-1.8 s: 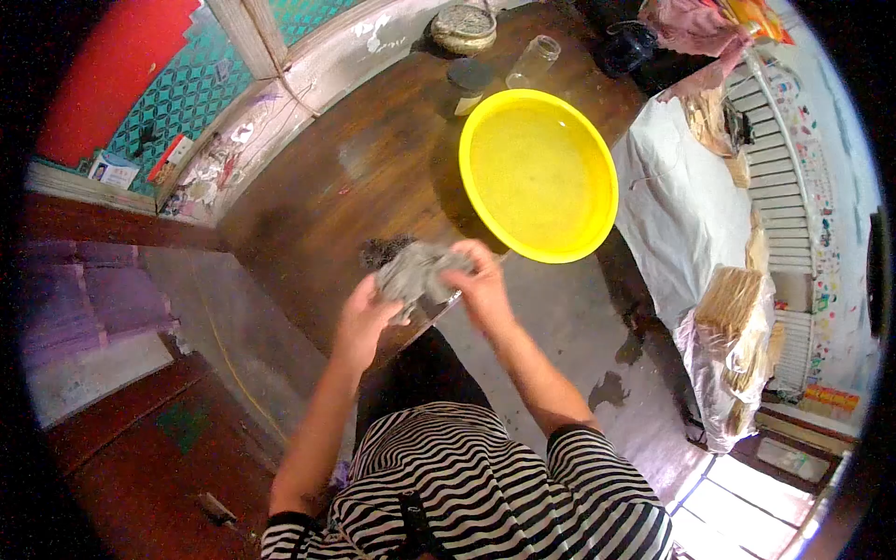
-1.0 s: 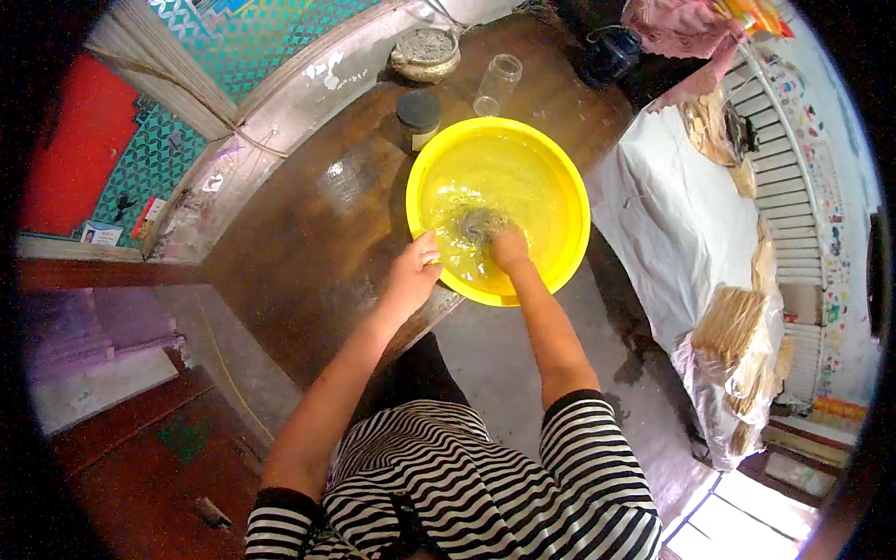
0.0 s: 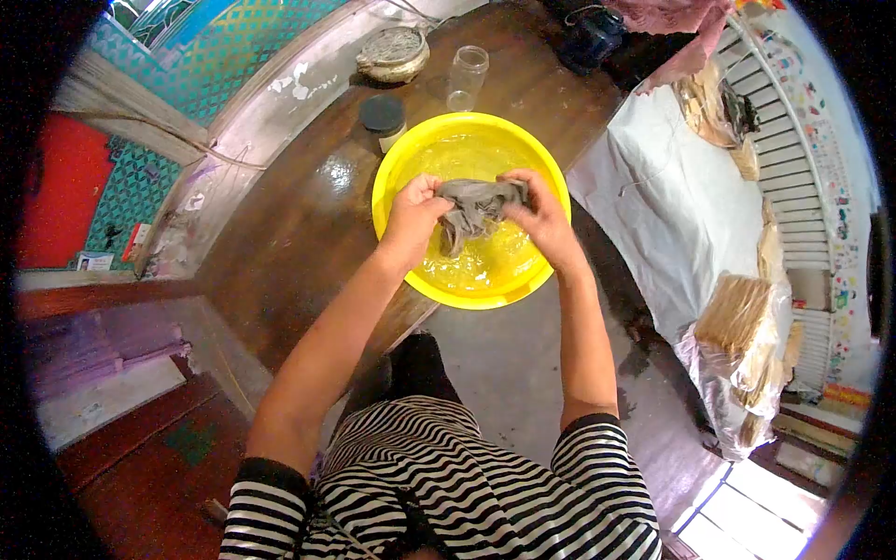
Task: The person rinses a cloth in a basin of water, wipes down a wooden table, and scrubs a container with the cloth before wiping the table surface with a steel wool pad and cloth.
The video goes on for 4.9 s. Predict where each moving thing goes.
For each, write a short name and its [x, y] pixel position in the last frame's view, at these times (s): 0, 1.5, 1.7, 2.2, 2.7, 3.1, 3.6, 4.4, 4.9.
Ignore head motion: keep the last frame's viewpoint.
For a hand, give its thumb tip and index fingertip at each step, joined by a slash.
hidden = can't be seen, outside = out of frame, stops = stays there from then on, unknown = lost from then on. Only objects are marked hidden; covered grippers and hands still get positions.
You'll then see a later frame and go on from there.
grey cloth: [473, 209] [487, 191] [487, 181] [468, 209] [459, 206] [448, 214] [479, 195] [462, 203] [492, 207]
left hand: [452, 202]/[451, 187] [493, 137]/[493, 158] [474, 120]/[483, 144] [451, 190]/[444, 187] [444, 213]/[442, 205] [446, 197]/[467, 188] [456, 184]/[447, 176] [453, 166]/[470, 176] [494, 185]/[504, 172]
right hand: [505, 208]/[506, 179] [466, 188]/[476, 169] [469, 181]/[476, 167] [482, 202]/[490, 183] [461, 202]/[467, 184] [419, 222]/[431, 225] [503, 175]/[512, 179] [473, 195]/[468, 198] [507, 193]/[485, 189]

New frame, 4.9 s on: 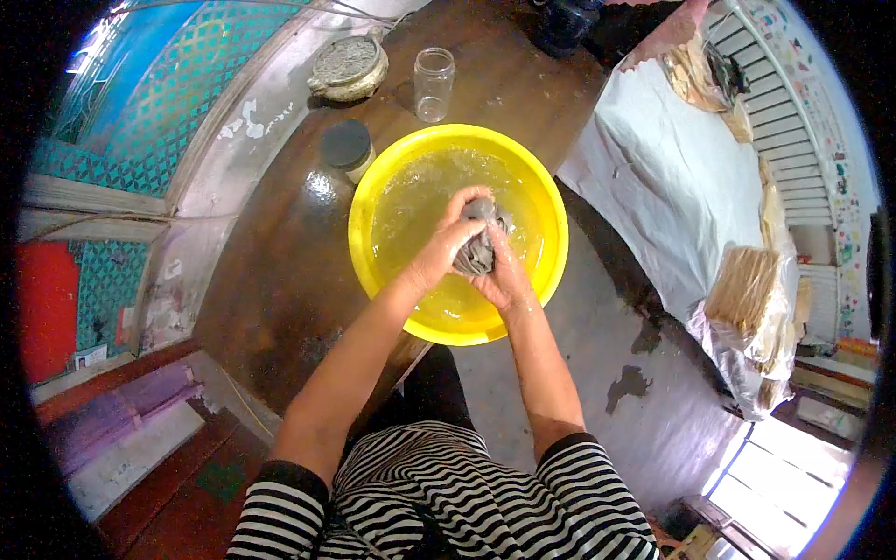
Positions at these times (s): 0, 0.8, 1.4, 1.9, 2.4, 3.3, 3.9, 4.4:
grey cloth: [479, 241] [477, 250] [484, 227] [260, 243] [224, 268] [195, 310] [266, 407] [229, 390]
left hand: [478, 220]/[487, 199] [499, 194]/[511, 190] [482, 216]/[483, 215] [227, 364]/[214, 362] [250, 383]/[240, 389] [248, 386]/[237, 391] [266, 422]/[271, 410] [308, 472]/[313, 463]
right hand: [493, 221]/[469, 217] [446, 262]/[450, 238] [458, 271]/[467, 249] [269, 269]/[277, 230] [226, 283]/[227, 263] [205, 328]/[199, 316] [293, 414]/[276, 415] [245, 397]/[233, 396]

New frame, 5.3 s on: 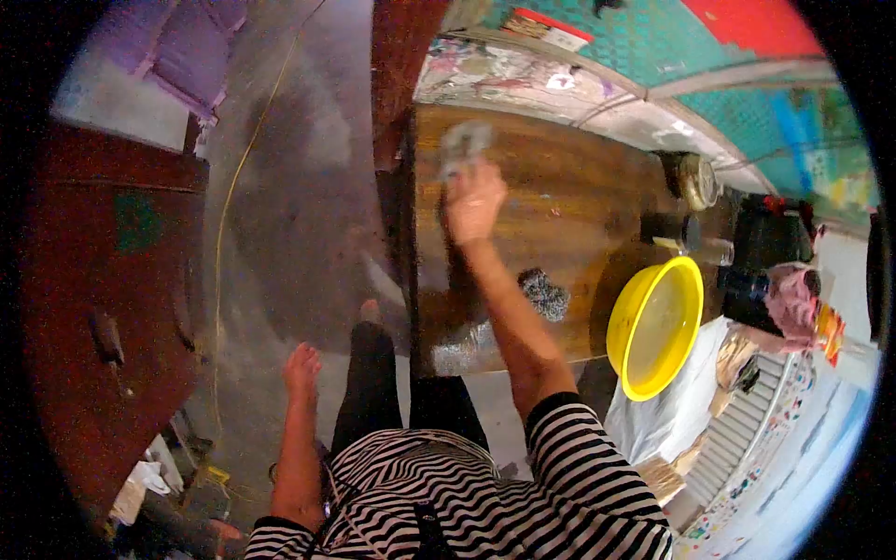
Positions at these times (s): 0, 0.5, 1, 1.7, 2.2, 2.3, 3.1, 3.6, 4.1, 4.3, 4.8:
grey cloth: [465, 146] [502, 145] [501, 258] [498, 328] [389, 325] [408, 369] [431, 340] [489, 331] [526, 307] [529, 299] [471, 254]
steel wool pad: [545, 294] [545, 294] [564, 286] [590, 267] stops
left hand: [300, 349]/[304, 344] [316, 344]/[321, 342] [316, 340]/[319, 335] [321, 343]/[325, 338] [307, 355]/[308, 347] [304, 355]/[305, 348] [309, 352]/[310, 340] [308, 358]/[309, 346] [318, 361]/[318, 356] [303, 367]/[305, 361] [331, 360]/[329, 352]
right hand: [456, 185]/[461, 169] [506, 162]/[516, 148] [520, 263]/[520, 244] [508, 347]/[512, 331] [406, 352]/[406, 341] [433, 386]/[428, 378] [459, 377]/[456, 366] [478, 372]/[481, 360] [553, 328]/[558, 319] [538, 326]/[554, 310] [494, 294]/[499, 270]

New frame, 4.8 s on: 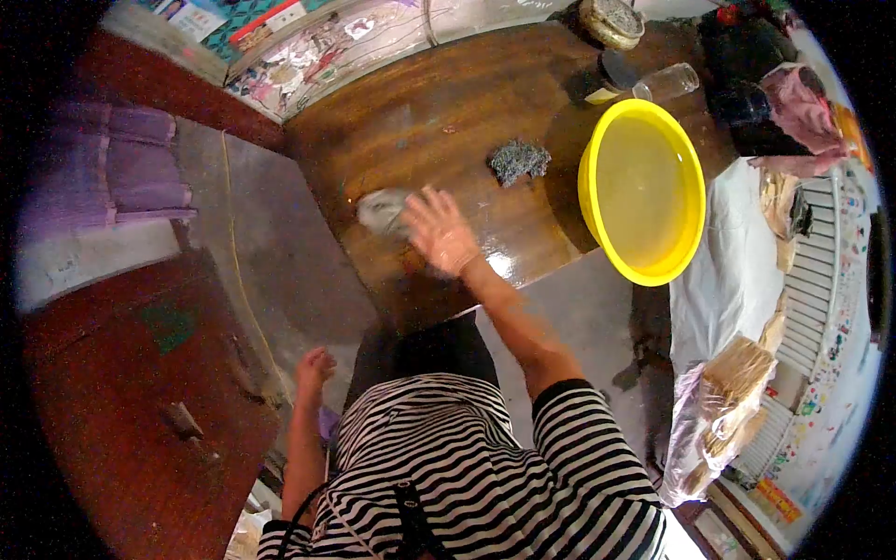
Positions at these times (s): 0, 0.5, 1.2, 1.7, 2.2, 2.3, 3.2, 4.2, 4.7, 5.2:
grey cloth: [386, 211] [374, 146] [386, 77] [469, 152] [315, 200] [323, 233] [464, 372] [527, 297] [481, 302] [515, 288]
left hand: [323, 355]/[324, 349] [338, 366]/[341, 363] [355, 378]/[357, 377] [328, 376]/[332, 371] [322, 402]/[324, 395] [324, 403]/[327, 397] [334, 493]/[332, 489] [343, 241]/[357, 214] [518, 254]/[533, 228] [522, 258]/[534, 228]
right hand: [420, 236]/[412, 212] [397, 184]/[399, 169] [385, 107]/[380, 94] [479, 181]/[476, 162] [330, 242]/[320, 229] [339, 265]/[330, 253] [461, 390]/[463, 379] [499, 296]/[518, 299] [464, 308]/[492, 304] [502, 303]/[518, 296]

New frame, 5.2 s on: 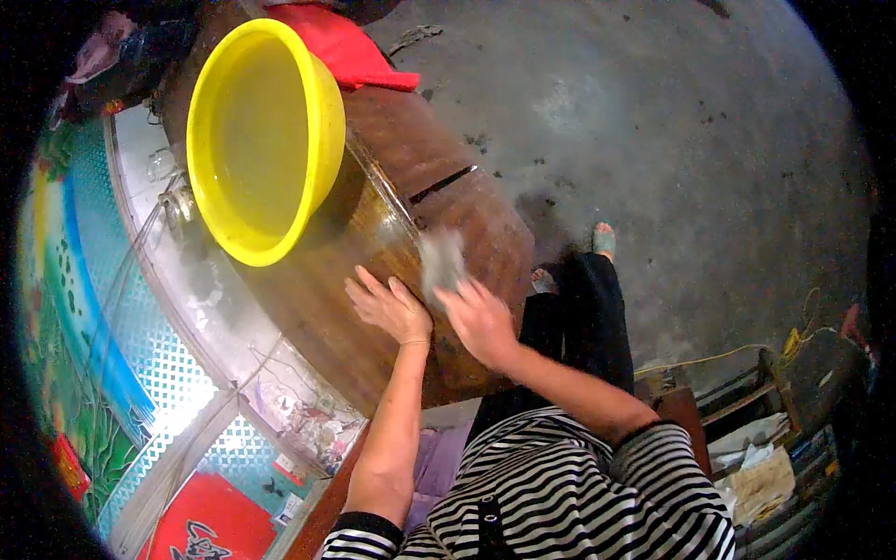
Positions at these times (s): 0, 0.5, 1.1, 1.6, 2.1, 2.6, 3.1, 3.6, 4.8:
grey cloth: [442, 262] [398, 160] [423, 189] [501, 348] [428, 395] [312, 364] [375, 406] stops
steel wool pad: [264, 243] [264, 243] [264, 243] [264, 243] [264, 243] [264, 243] [264, 243] [264, 245] [437, 405]
left hand: [393, 277]/[358, 269] [392, 278]/[358, 268] [394, 278]/[360, 269] [393, 279]/[358, 271] [367, 356]/[345, 341] [421, 438]/[401, 431] [415, 425]/[395, 425] [391, 416]/[399, 412] [535, 423]/[537, 416]
right hand: [448, 303]/[436, 282] [404, 209]/[403, 188] [419, 239]/[421, 221] [512, 385]/[500, 371] [470, 413]/[450, 406] [363, 360]/[345, 349] [425, 354]/[414, 353] [266, 259]/[250, 234] [451, 411]/[431, 415]

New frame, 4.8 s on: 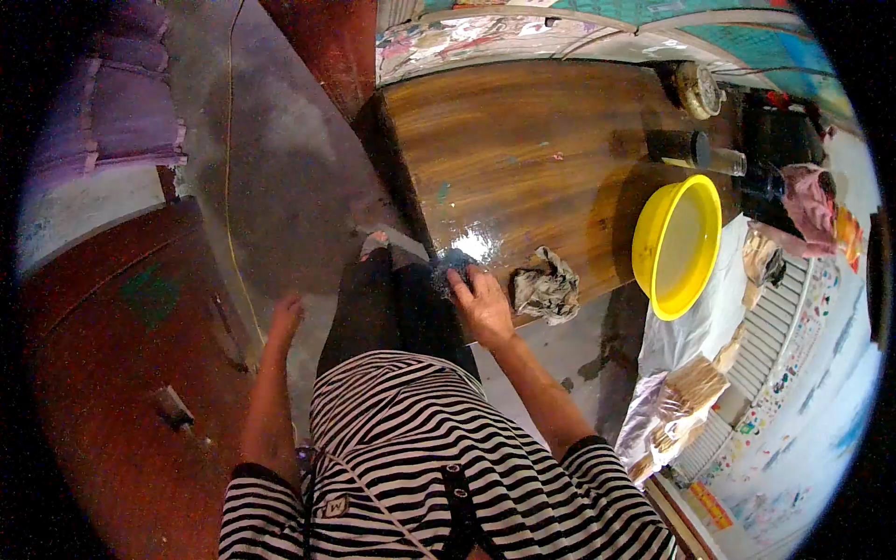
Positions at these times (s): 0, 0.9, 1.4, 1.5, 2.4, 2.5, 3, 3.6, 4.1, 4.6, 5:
grey cloth: [546, 286] [546, 286] [546, 286] [546, 286] [546, 286] [546, 286] [546, 286] [546, 286] [546, 286] [556, 283] [519, 258]
steel wool pad: [454, 269] [524, 170] [531, 167] [537, 156] [562, 157] [585, 171] [527, 169] [553, 168] [476, 230] [565, 266] [487, 247]
left hand: [301, 302]/[303, 297] [311, 295]/[314, 287] [318, 298]/[321, 288] [314, 296]/[316, 287] [311, 287]/[313, 281] [307, 287]/[309, 280] [313, 290]/[314, 281] [318, 302]/[317, 290] [319, 292]/[320, 286] [371, 278]/[376, 268] [374, 268]/[378, 256]
right hand: [460, 297]/[455, 271] [521, 191]/[517, 164] [525, 187]/[522, 161] [525, 181]/[524, 158] [556, 175]/[552, 150] [575, 186]/[576, 160] [535, 185]/[530, 168] [554, 181]/[553, 162] [474, 258]/[470, 231] [530, 267]/[560, 254] [474, 270]/[480, 254]

